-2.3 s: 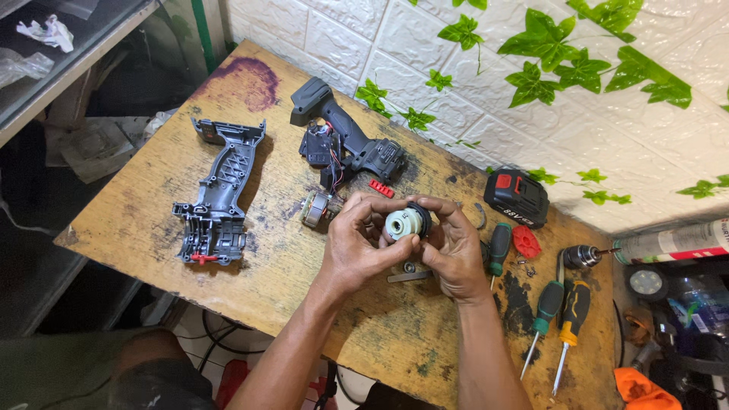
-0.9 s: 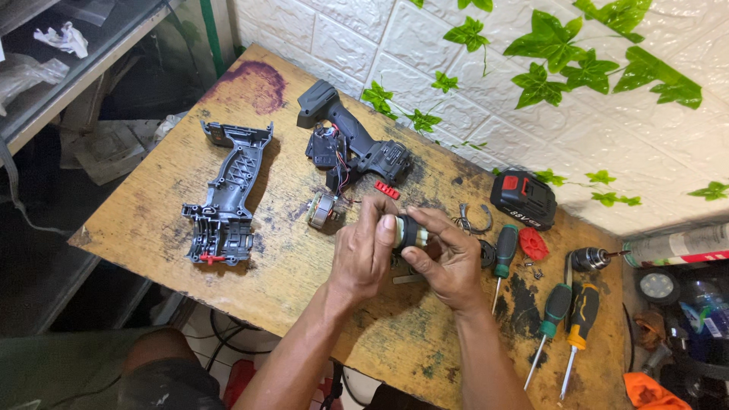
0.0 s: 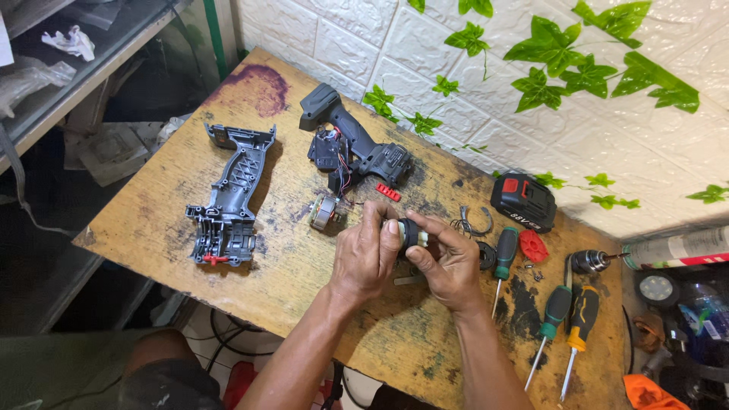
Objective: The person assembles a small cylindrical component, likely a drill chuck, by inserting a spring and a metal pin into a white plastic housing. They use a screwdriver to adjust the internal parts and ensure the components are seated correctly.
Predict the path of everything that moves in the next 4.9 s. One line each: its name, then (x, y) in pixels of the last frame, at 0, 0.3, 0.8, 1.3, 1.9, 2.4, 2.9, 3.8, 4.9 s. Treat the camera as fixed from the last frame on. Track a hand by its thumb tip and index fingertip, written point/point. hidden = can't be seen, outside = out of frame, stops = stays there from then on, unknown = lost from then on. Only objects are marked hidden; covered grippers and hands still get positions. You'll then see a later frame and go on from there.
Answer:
white and black cylindrical gearbox housing: (408, 235) (409, 235) (404, 235) (407, 230) (403, 240) (390, 229) (369, 219) (379, 226) (380, 212)
short steel spindle: hidden hidden hidden hidden hidden hidden (459, 263) (435, 249) hidden
left hand: (393, 224)/(395, 220) (394, 227)/(396, 221) (378, 215)/(389, 219) (402, 219)/(391, 209) (409, 218)/(407, 217) (387, 202)/(401, 209) (363, 191)/(384, 200) (377, 197)/(399, 210) (374, 180)/(396, 195)
right hand: (409, 246)/(412, 211) (410, 248)/(411, 215) (401, 254)/(409, 218) (398, 250)/(420, 205) (382, 251)/(417, 218) (380, 246)/(406, 205) (556, 279)/(582, 257) (423, 259)/(432, 238) (418, 260)/(417, 234)

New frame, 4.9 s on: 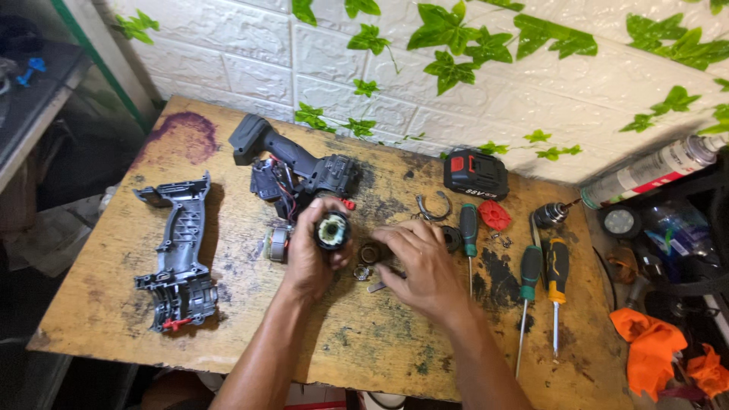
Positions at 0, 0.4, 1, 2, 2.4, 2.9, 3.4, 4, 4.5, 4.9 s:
large thin metal ring: (369, 252) hidden hidden (407, 272) (404, 272) (399, 272) (395, 273) (410, 274) stops
right hand: (381, 265)/(374, 241) (373, 272)/(368, 248) (373, 251)/(369, 244) (406, 263)/(404, 257) (375, 262)/(371, 252) (367, 260)/(368, 251) (389, 279)/(386, 261) (463, 248)/(469, 245) (491, 291)/(493, 281) (414, 292)/(395, 272)

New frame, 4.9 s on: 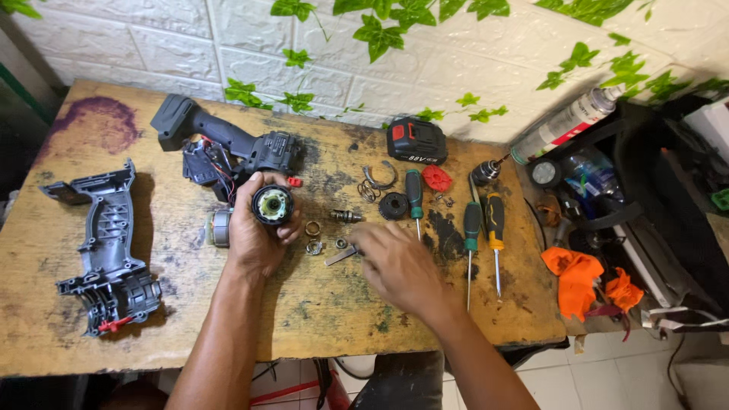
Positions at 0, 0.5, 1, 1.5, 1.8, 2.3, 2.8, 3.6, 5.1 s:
metal tweezers: (341, 256) (341, 256) (347, 259) (374, 250) (380, 238) (371, 234) (323, 236) (298, 245) (301, 239)
small metal hub nut: (341, 243) (341, 243) (341, 243) (341, 243) (341, 243) (341, 240) (291, 210) stops
left hand: (255, 174)/(285, 181) (257, 172)/(286, 180) (259, 172)/(286, 181) (262, 175)/(285, 186) (261, 175)/(285, 188) (265, 173)/(290, 182) (271, 175)/(296, 185) stops
right hand: (368, 258)/(348, 242) (376, 230)/(370, 229) (372, 257)/(374, 255) (377, 257)/(378, 240) (371, 247)/(370, 241) (366, 236)/(361, 233) (316, 231)/(315, 231) (302, 235)/(296, 237) (305, 240)/(302, 231)

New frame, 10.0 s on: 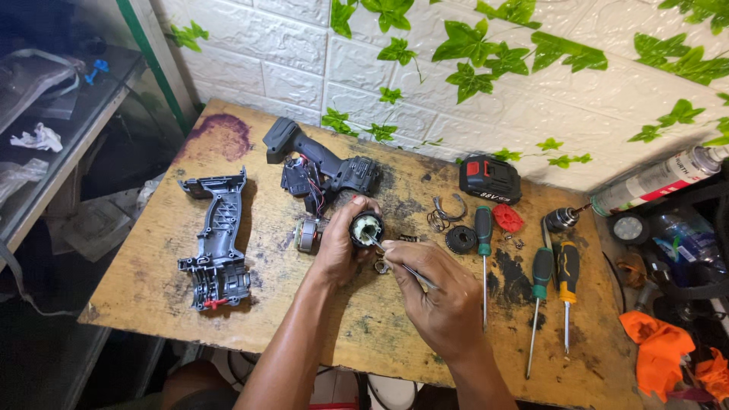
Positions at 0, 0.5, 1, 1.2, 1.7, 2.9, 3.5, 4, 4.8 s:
metal tweezers: (406, 265) (406, 260) (495, 260) (465, 269) (421, 280) (408, 264) stops
metal bushing ring: (382, 249) (382, 249) (382, 249) (382, 249) (382, 249) hidden (399, 219) (401, 220) (452, 205)
left hand: (363, 197)/(375, 215) (362, 198)/(376, 215) (358, 197)/(375, 212) (352, 198)/(369, 211) (351, 195)/(368, 208) (350, 195)/(370, 204) (351, 191)/(371, 203) (355, 195)/(373, 207) (347, 193)/(367, 204)
right hand: (390, 261)/(386, 254) (392, 257)/(389, 247) (474, 260)/(492, 249) (461, 267)/(461, 236) (427, 297)/(425, 271) (392, 241)/(391, 225) (396, 232)/(399, 214) (396, 231)/(404, 214) (448, 214)/(462, 202)

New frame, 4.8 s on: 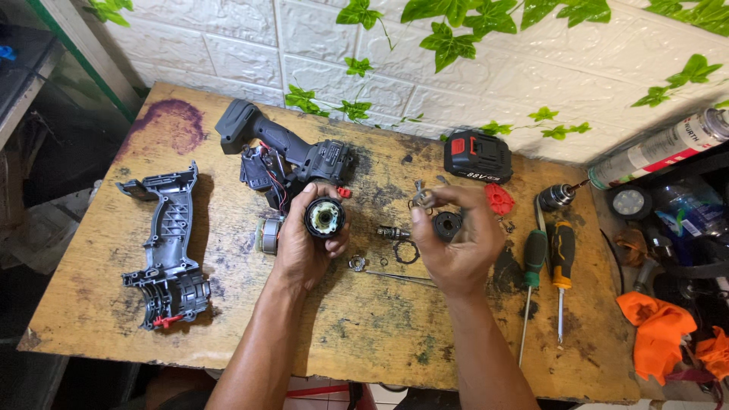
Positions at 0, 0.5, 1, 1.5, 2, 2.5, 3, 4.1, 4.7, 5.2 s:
white and black cylindrical gearbox housing: (323, 218) (324, 217) (323, 217) (324, 218) (339, 222) (338, 223) (330, 218) stops
metal tweezers: (401, 277) hidden hidden hidden hidden hidden hidden (471, 282) (378, 271) (375, 276)
metal bushing ring: (424, 198) (371, 250) hidden hidden hidden hidden hidden (368, 258) hidden hidden
notched metal locking ring: (357, 263) (357, 263) (355, 262) (355, 258) (346, 229) (341, 232) (333, 222) (329, 220) (331, 220) (337, 220)
left hand: (311, 184)/(336, 195) (310, 185)/(337, 194) (310, 184)/(336, 194) (310, 184)/(337, 194) (327, 191)/(347, 202) (325, 190)/(346, 203) (318, 183)/(343, 197) stops
right hand: (421, 208)/(437, 192) (376, 260)/(376, 240) (363, 266)/(357, 255) (349, 263)/(355, 249) (341, 243)/(349, 220) (337, 244)/(345, 219) (372, 235)/(372, 223) (444, 283)/(449, 272) (357, 263)/(367, 248) (361, 259)/(362, 256)

